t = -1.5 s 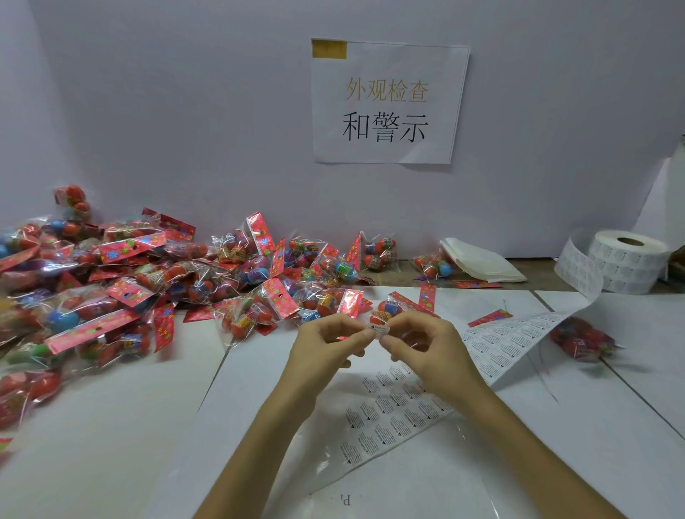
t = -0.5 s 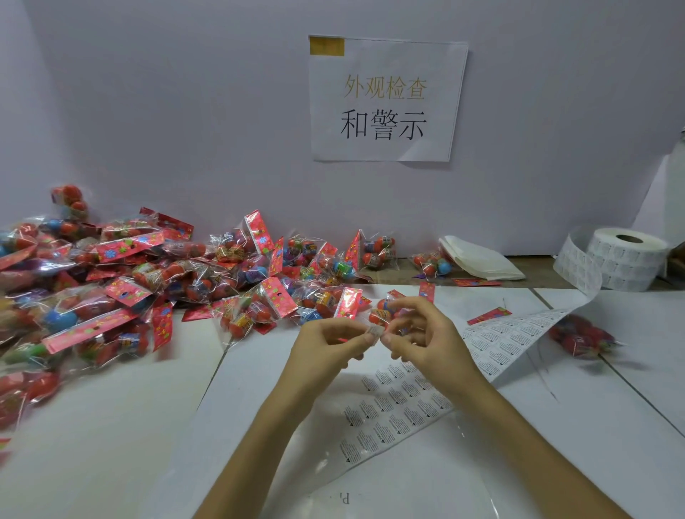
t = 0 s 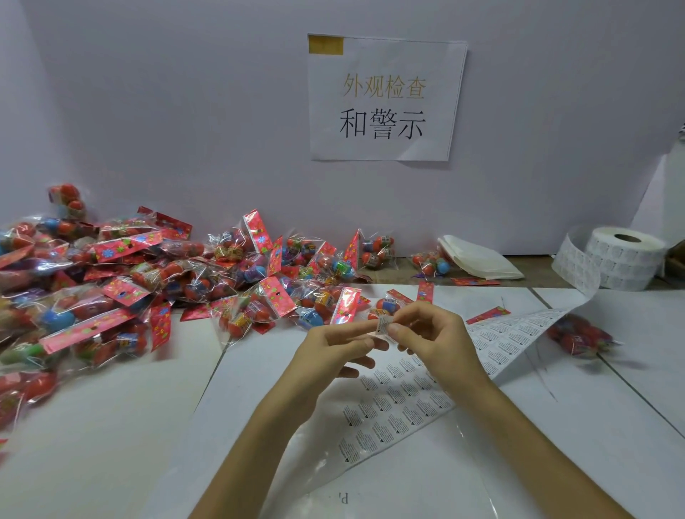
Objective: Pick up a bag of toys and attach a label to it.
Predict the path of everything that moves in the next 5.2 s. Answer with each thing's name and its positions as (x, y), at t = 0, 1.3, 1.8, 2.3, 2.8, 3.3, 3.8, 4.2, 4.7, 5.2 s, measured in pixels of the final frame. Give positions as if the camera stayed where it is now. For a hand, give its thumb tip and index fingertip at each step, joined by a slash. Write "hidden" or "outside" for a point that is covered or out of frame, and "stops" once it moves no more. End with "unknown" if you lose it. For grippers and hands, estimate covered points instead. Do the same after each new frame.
clear bag of toy eggs with red header: (390, 306) (390, 306) (408, 296) (335, 300) (317, 297) (314, 299) (314, 299) (315, 302) (342, 300) (343, 305)
small white warning label: (383, 325) hidden hidden hidden (363, 302) (355, 310) (354, 311) (356, 314) (376, 333) (375, 331)
left hand: (374, 335)/(384, 316) (362, 331)/(363, 311) (360, 317)/(364, 318) (352, 319)/(356, 313) (337, 318)/(330, 309) (335, 307)/(335, 304) (338, 308)/(334, 305) (341, 310)/(329, 308) (367, 321)/(366, 315) (371, 328)/(351, 305)
right hand: (387, 326)/(388, 322) (382, 354)/(397, 291) (413, 318)/(421, 283) (384, 331)/(384, 287) (387, 332)/(366, 311) (380, 335)/(357, 317) (377, 335)/(358, 315) (374, 340)/(370, 304) (373, 325)/(375, 311) (382, 322)/(374, 318)

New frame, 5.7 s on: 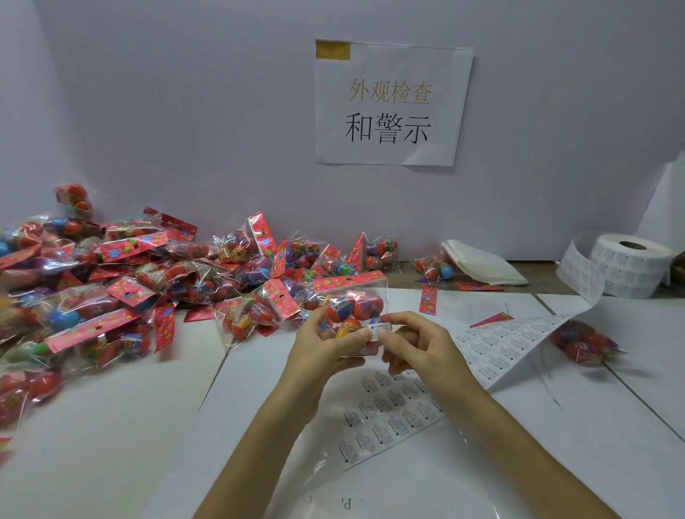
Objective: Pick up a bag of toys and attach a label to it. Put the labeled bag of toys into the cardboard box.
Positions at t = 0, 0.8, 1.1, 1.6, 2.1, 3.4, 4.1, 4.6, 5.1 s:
clear bag of toy eggs with red header: (351, 307) (350, 309) (358, 309) (353, 304) (352, 304) (641, 234) outside stops
clear bag of toy eggs with red header: (306, 300) (306, 300) (306, 300) (306, 300) (306, 300) (306, 300) (306, 300) (324, 308) (379, 295)
small white warning label: (378, 332) (375, 342) (381, 337) (377, 330) (366, 329) (591, 204) hidden hidden hidden
left hand: (373, 329)/(350, 303) (376, 327)/(355, 309) (386, 340)/(362, 310) (372, 337)/(356, 313) (355, 324)/(337, 311) (363, 331)/(360, 322) (367, 354)/(366, 338) (369, 369)/(369, 355) (361, 339)/(358, 316)
right hand: (380, 330)/(377, 317) (377, 330)/(371, 321) (385, 326)/(379, 330) (378, 332)/(375, 315) (371, 344)/(368, 316) (640, 275)/(646, 259) (385, 326)/(384, 301) (331, 307)/(340, 299) (394, 291)/(390, 299)

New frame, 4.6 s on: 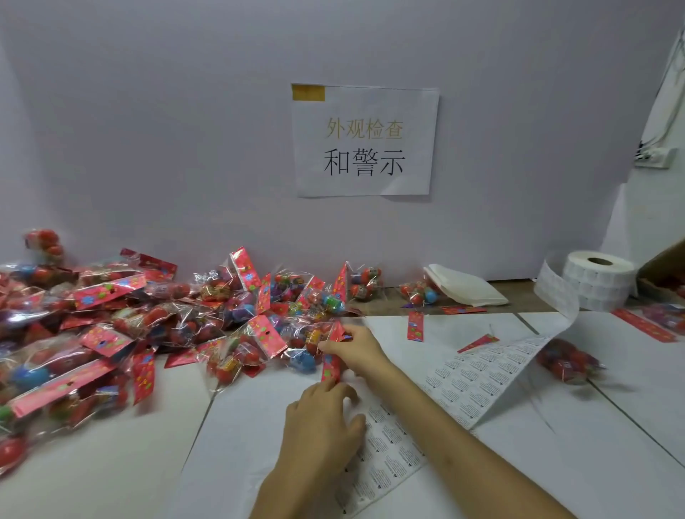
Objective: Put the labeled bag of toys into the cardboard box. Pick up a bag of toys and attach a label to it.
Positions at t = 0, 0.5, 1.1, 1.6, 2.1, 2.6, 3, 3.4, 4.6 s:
clear bag of toy eggs with red header: (311, 344) (368, 329) (377, 356) (378, 363) (374, 362) (376, 366) (375, 386) (362, 351) (309, 359)
long white strip of labels: (439, 401) (439, 401) (439, 401) (439, 401) (439, 401) (439, 401) (439, 401) (439, 401) (414, 447)
left hand: (361, 406)/(361, 390) (352, 375)/(348, 351) (383, 385)/(368, 361) (387, 388)/(369, 361) (345, 361)/(354, 364) (361, 364)/(365, 353) (368, 365)/(357, 346) (352, 359)/(335, 343) (367, 386)/(374, 371)
right hand: (319, 342)/(327, 332) (381, 323)/(378, 330) (398, 334)/(386, 332) (385, 347)/(380, 340) (387, 343)/(379, 336) (387, 346)/(381, 347) (370, 363)/(370, 356) (375, 348)/(372, 345) (378, 415)/(379, 394)

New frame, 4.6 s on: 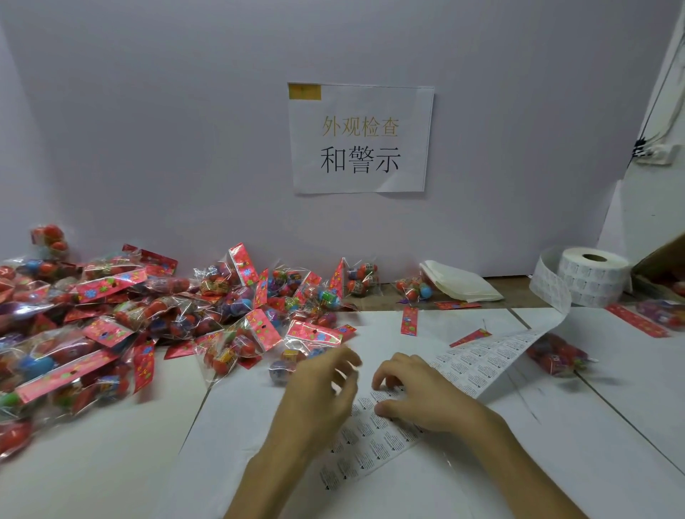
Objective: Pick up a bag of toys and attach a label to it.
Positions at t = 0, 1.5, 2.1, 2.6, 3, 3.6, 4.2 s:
long white strip of labels: (391, 426) (368, 408) (369, 407) (373, 405) (376, 405) (374, 404) (379, 397)
left hand: (357, 375)/(364, 361) (357, 387)/(359, 387) (356, 393)/(362, 383) (354, 395)/(361, 379) (357, 397)/(364, 378) (358, 397)/(363, 376) (359, 387)/(345, 344)
right hand: (369, 404)/(371, 384) (357, 374)/(369, 366) (357, 376)/(366, 376) (365, 374)/(366, 376) (372, 368)/(366, 370) (363, 366)/(371, 371) (403, 344)/(392, 337)

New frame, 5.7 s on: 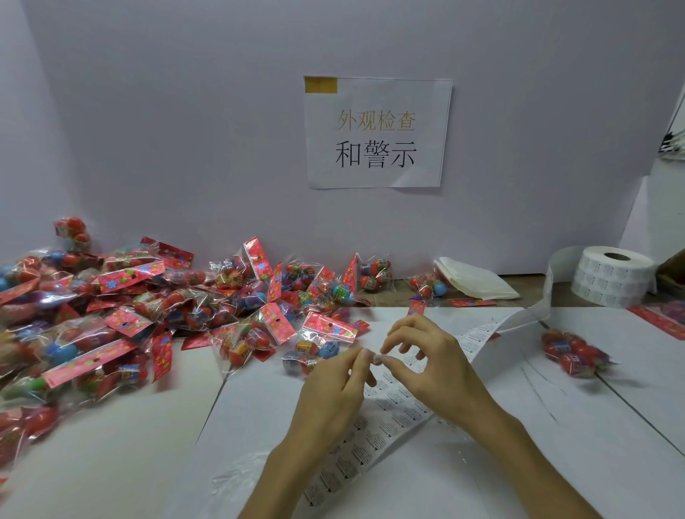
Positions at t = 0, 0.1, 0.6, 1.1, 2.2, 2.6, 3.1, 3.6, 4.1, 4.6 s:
clear bag of toy eggs with red header: (317, 341) (317, 341) (321, 343) (341, 365) (313, 326) (302, 327) (302, 327) (308, 326) (344, 322) (347, 322)
small white warning label: (376, 358) (377, 358) (385, 338) (384, 337) (376, 324) (350, 329) (345, 331) (350, 334) (369, 357) (374, 355)
left hand: (365, 347)/(383, 360) (366, 347)/(384, 356) (330, 356)/(313, 326) (325, 354)/(315, 345) (324, 337)/(310, 336) (326, 340)/(326, 336) (329, 339)/(331, 334) (335, 339)/(326, 332) (361, 343)/(352, 327) (371, 350)/(357, 329)
right hand: (377, 360)/(381, 352) (379, 359)/(383, 353) (384, 350)/(382, 341) (385, 349)/(380, 342) (393, 339)/(381, 323) (373, 355)/(350, 333) (364, 356)/(348, 331) (368, 357)/(372, 323) (368, 343)/(368, 336) (379, 336)/(370, 344)

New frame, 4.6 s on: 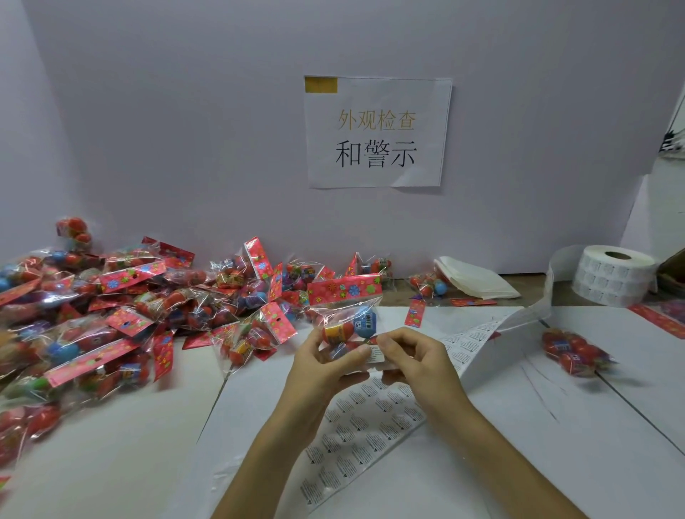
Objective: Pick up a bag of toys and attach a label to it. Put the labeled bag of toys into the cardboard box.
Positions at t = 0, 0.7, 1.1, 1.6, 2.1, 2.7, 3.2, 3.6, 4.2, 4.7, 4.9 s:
clear bag of toy eggs with red header: (347, 321) (340, 320) (346, 325) (382, 349) (666, 242) hidden hidden hidden hidden hidden hidden
clear bag of toy eggs with red header: (253, 336) (253, 336) (253, 336) (253, 336) (253, 336) (265, 336) (298, 311) (372, 338) (370, 353) (371, 369) (374, 381)
left hand: (371, 349)/(357, 328) (363, 361)/(358, 334) (367, 351)/(357, 331) (385, 362)/(376, 353) (313, 342)/(290, 321) (272, 364)/(250, 335) (288, 327)/(301, 321) (351, 337)/(363, 343) (354, 343)/(362, 335) (364, 355)/(362, 347) (372, 362)/(366, 359)
right hand: (379, 335)/(371, 343) (377, 346)/(369, 330) (368, 349)/(367, 340) (397, 331)/(394, 338) (602, 330)/(550, 307) (486, 309)/(475, 302) (435, 321)/(432, 311) (394, 340)/(391, 334) (398, 336)/(392, 342) (395, 336)/(394, 343) (388, 341)/(391, 348)

